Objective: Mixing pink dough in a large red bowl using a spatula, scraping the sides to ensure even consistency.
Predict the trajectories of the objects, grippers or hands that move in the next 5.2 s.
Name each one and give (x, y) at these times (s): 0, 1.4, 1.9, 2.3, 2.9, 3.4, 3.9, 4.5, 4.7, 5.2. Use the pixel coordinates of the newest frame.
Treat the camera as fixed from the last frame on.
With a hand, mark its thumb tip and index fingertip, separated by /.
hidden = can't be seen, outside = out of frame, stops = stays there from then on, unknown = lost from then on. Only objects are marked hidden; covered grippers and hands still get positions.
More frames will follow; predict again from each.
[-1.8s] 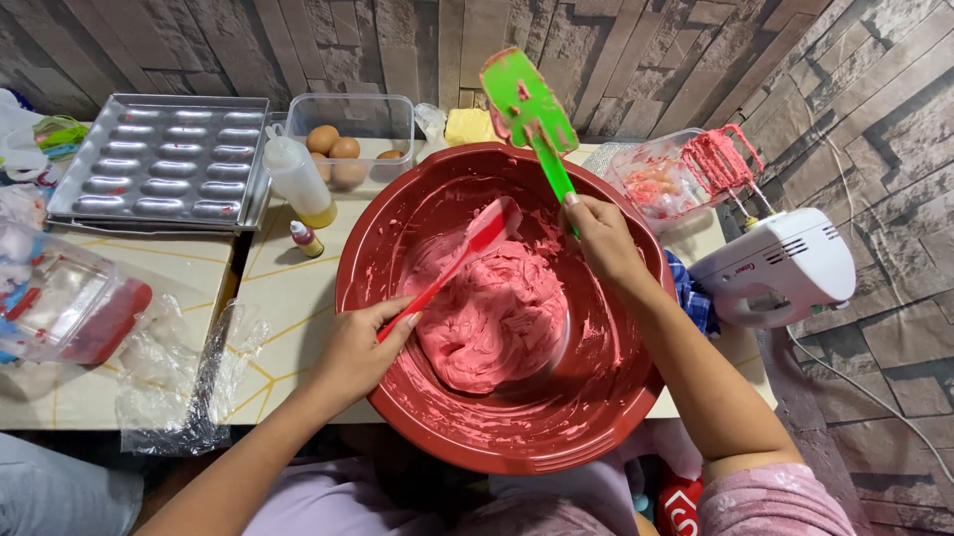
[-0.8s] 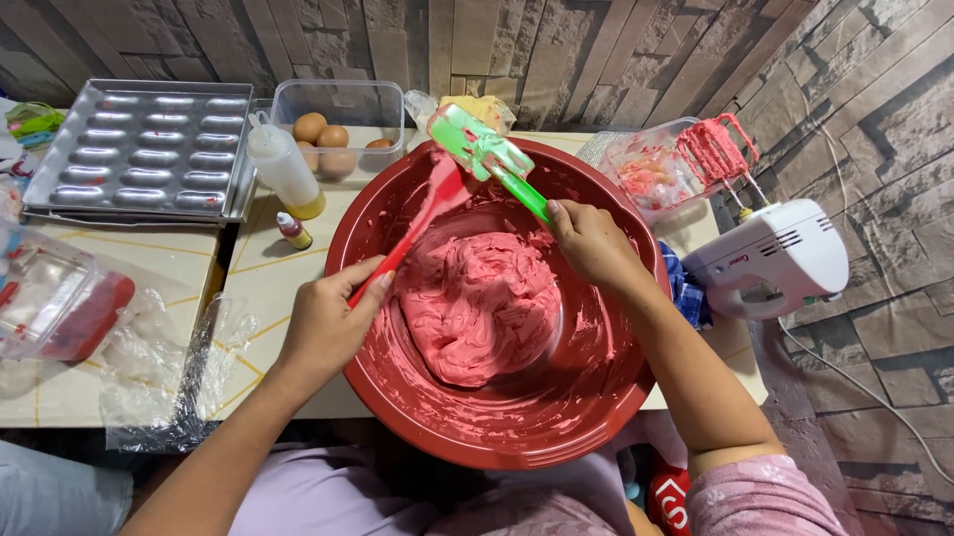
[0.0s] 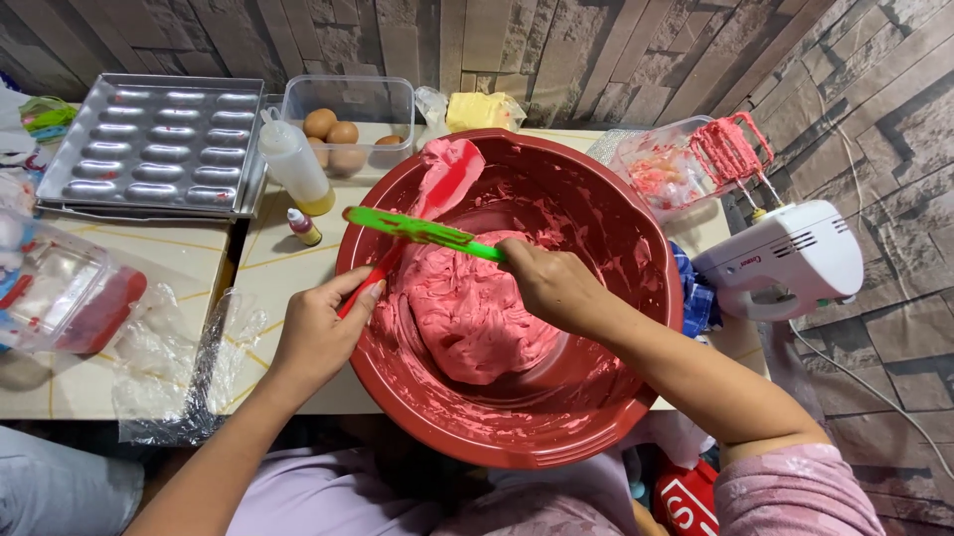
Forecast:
red spatula: (411, 223) (412, 235) (404, 215) (398, 225) (412, 235) (442, 250) (436, 245) (429, 244) (428, 244) (400, 233)
green spatula: (452, 240) (513, 180) (442, 269) (477, 215) (526, 178) (520, 187) (522, 193) stops
left hand: (371, 284)/(376, 266) (370, 296)/(379, 271) (365, 282)/(381, 277) (364, 281)/(381, 266) (365, 295)/(377, 276) (385, 308)/(396, 282) (376, 304)/(387, 279) (368, 302)/(379, 276) (367, 302)/(378, 276) (354, 295)/(361, 268)
right hand: (510, 265)/(508, 263) (551, 242)/(545, 217) (500, 293)/(477, 262) (526, 263)/(513, 232) (537, 229)/(536, 227) (541, 218)/(533, 247) (543, 216)/(538, 245) (547, 217)/(547, 247) stops

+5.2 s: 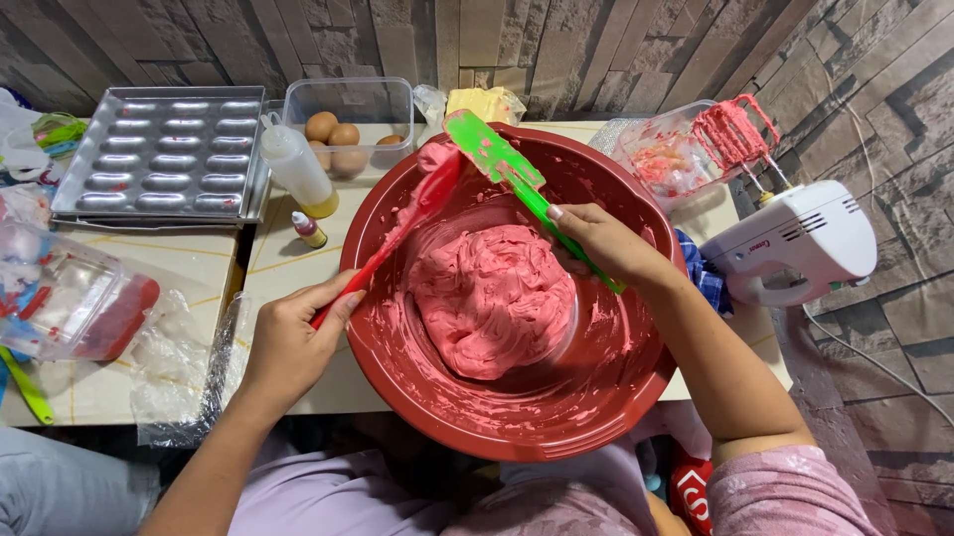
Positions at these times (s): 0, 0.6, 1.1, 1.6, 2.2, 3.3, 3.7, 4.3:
red spatula: (400, 231) (387, 218) (414, 216) (407, 213) (418, 226) (432, 210) (443, 212) (431, 208)
green spatula: (525, 191) (527, 172) (481, 199) (535, 152) (546, 152) (511, 181) (528, 169) (482, 223)
left hand: (356, 294)/(363, 267) (342, 284)/(358, 261) (370, 274)/(380, 255) (370, 270)/(381, 251) (371, 296)/(383, 271) (393, 277)/(404, 254) (411, 274)/(423, 252) (398, 269)/(412, 258)
right hand: (549, 210)/(552, 246) (549, 212)/(548, 227) (515, 238)/(527, 239) (550, 201)/(563, 204) (563, 203)/(568, 198) (555, 227)/(549, 219) (559, 217)/(554, 200) (539, 256)/(523, 237)

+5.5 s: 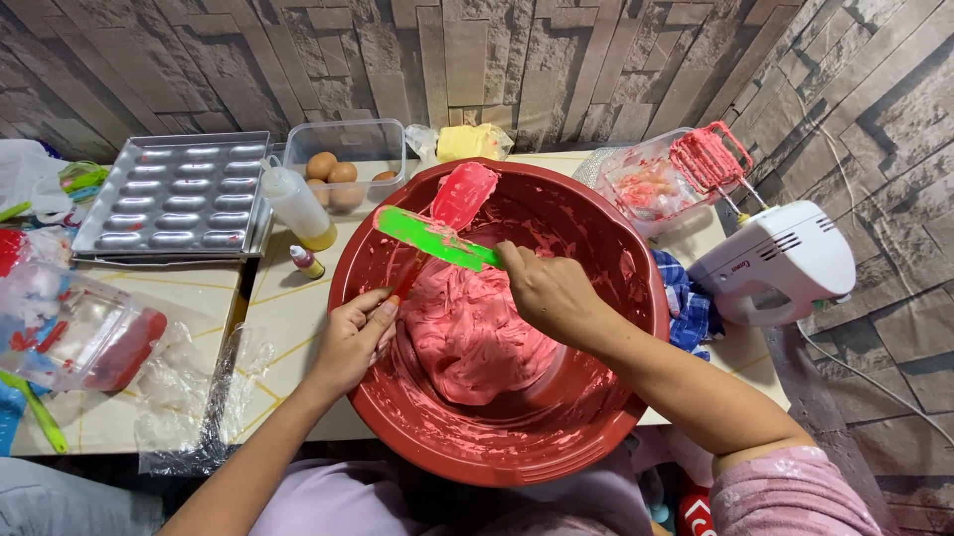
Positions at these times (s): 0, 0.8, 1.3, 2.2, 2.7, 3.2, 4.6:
red spatula: (431, 246) (442, 250) (452, 266) (424, 263) (414, 252) (422, 265) (405, 250)
green spatula: (465, 253) (471, 246) (527, 190) (515, 223) (545, 187) (517, 201) (501, 216)
left hand: (391, 304)/(406, 294) (399, 309)/(414, 294) (406, 324)/(418, 302) (392, 311)/(402, 290) (385, 308)/(389, 283) (399, 321)/(394, 296) (376, 326)/(379, 309)
right hand: (526, 278)/(507, 260) (529, 275)/(514, 257) (544, 213)/(537, 249) (541, 242)/(547, 274) (560, 216)/(558, 241) (542, 234)/(545, 259) (517, 242)/(530, 263)

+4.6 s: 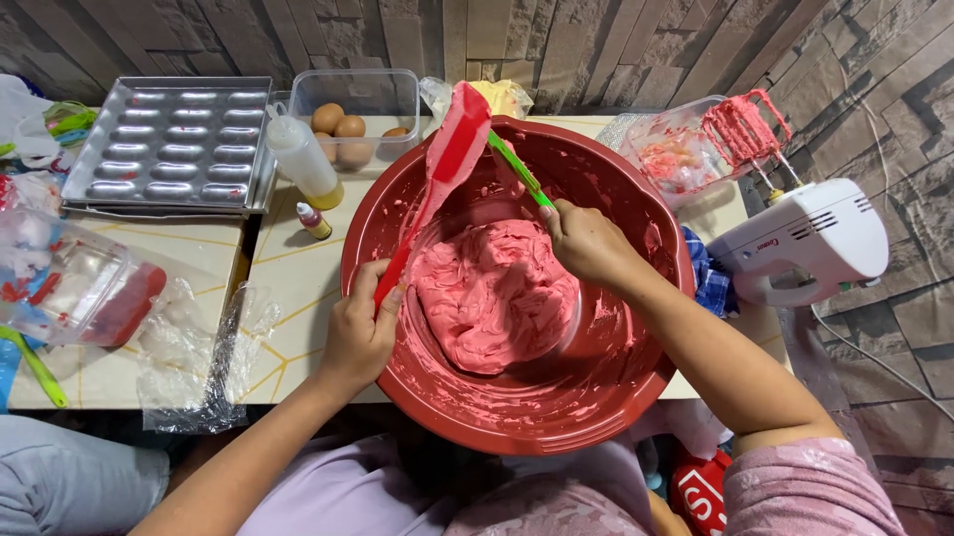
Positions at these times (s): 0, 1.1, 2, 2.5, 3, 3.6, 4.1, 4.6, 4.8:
red spatula: (426, 211) (464, 243) (450, 243) (431, 218) (441, 210) (430, 206) (430, 206) (420, 204) (421, 200)
green spatula: (528, 180) (564, 151) (541, 192) (547, 177) (485, 229) (506, 187) (505, 181) (454, 262) (464, 242)
left hand: (395, 290)/(397, 272) (419, 301)/(426, 278) (414, 295)/(422, 274) (400, 282)/(409, 265) (388, 276)/(398, 303) (383, 268)/(402, 290) (384, 267)/(402, 288) (375, 263)/(390, 292) (373, 262)/(394, 289)
right hand: (544, 209)/(554, 231) (579, 175)/(559, 200) (563, 212)/(562, 240) (573, 202)/(563, 229) (514, 258)/(508, 240) (524, 233)/(539, 233) (534, 229)/(540, 227) (507, 279)/(482, 255) (517, 268)/(495, 241)

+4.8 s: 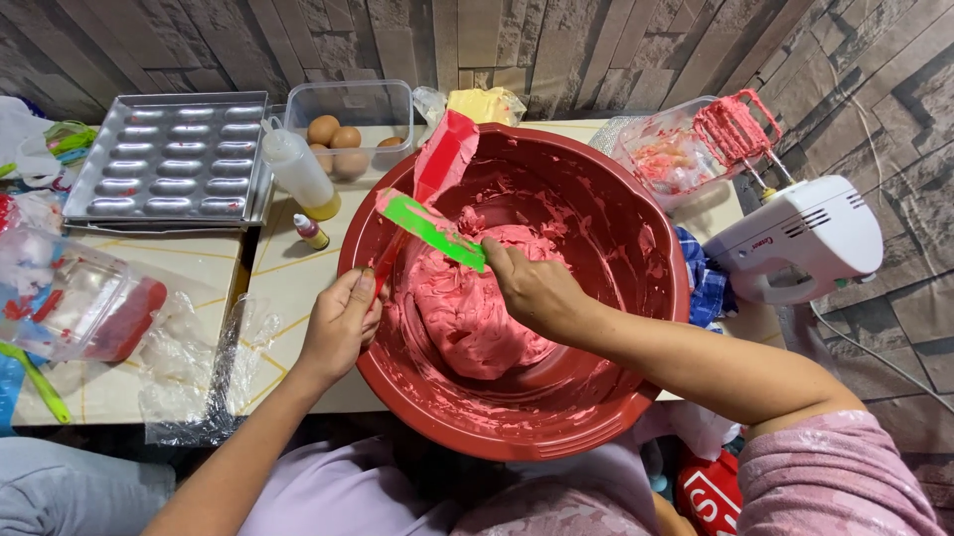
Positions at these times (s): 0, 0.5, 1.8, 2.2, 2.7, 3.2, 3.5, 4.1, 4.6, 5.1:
red spatula: (413, 208) (420, 213) (411, 217) (419, 210) (419, 210) (424, 206) (430, 215) (436, 220) (445, 227) (445, 232)
green spatula: (458, 249) (454, 268) (504, 200) (512, 199) (490, 211) (478, 232) (486, 213) (475, 236) (482, 219) (531, 179)
left hand: (367, 272)/(388, 297) (369, 273)/(385, 315) (365, 267)/(369, 314) (375, 272)/(380, 312) (378, 280)/(386, 311) (380, 280)/(387, 304) (382, 284)/(392, 309) (388, 287)/(393, 304) (390, 293)/(399, 312) (389, 290)/(399, 314)
right hand: (510, 273)/(488, 247) (504, 278)/(478, 250) (550, 236)/(528, 200) (551, 230)/(532, 204) (550, 243)/(527, 220) (533, 252)/(511, 238) (543, 246)/(523, 222) (534, 250)/(506, 232) (539, 250)/(520, 229) (576, 207)/(566, 184)

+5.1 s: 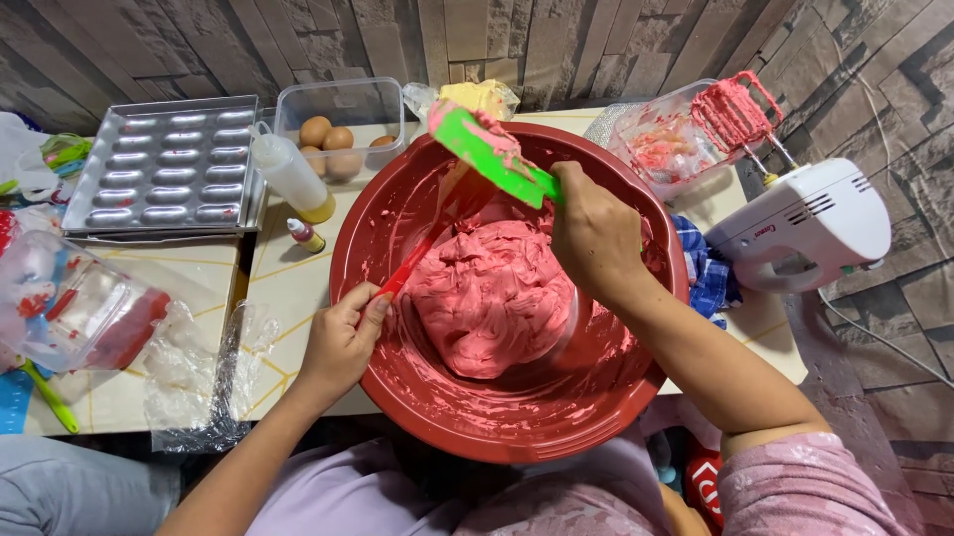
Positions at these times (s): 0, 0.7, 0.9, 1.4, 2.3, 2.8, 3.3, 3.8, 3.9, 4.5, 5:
red spatula: (435, 232) (427, 233) (418, 230) (399, 220) (408, 232) (401, 240) (402, 240) (372, 217) (372, 216) (399, 220) (440, 239)
green spatula: (520, 174) (513, 186) (512, 184) (514, 185) (539, 165) (540, 163) (523, 188) (521, 200) (523, 200) (544, 161) (542, 154)
left hand: (381, 294)/(393, 317) (374, 290)/(387, 323) (369, 287)/(383, 323) (353, 280)/(372, 316) (358, 299)/(376, 333) (347, 317)/(361, 343) (354, 307)/(369, 337) (332, 294)/(350, 322) (329, 294)/(350, 322) (346, 296)/(361, 308) (382, 298)/(394, 310)
right hand: (568, 201)/(556, 178) (529, 198)/(523, 241) (527, 196)/(522, 238) (533, 197)/(537, 234) (552, 182)/(551, 154) (563, 179)/(556, 147) (543, 199)/(528, 175) (554, 197)/(529, 196) (552, 195)/(529, 193) (569, 175)/(556, 155) (587, 169)/(553, 147)

